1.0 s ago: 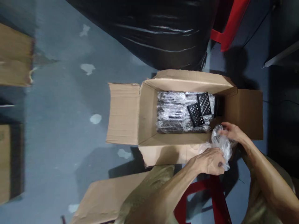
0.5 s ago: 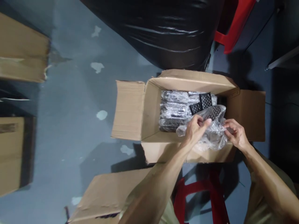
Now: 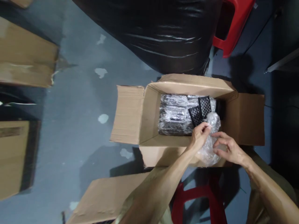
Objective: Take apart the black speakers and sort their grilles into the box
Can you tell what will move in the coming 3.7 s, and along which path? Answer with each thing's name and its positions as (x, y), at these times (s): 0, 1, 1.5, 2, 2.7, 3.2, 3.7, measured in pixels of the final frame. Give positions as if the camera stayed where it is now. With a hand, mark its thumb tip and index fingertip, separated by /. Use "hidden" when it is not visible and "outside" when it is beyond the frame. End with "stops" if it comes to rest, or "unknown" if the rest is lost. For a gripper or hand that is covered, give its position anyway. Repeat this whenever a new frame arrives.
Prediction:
bunch of clear plastic bags: (210, 140) (170, 138) (162, 153) (171, 155) outside outside outside
plastic-wrapped stack of black grilles: hidden (214, 109) hidden hidden outside outside outside
left hand: (213, 127)/(212, 131) (161, 133)/(170, 129) (181, 139)/(177, 148) (181, 140)/(189, 137) outside outside outside
right hand: (214, 149)/(215, 150) (211, 116)/(213, 113) unknown

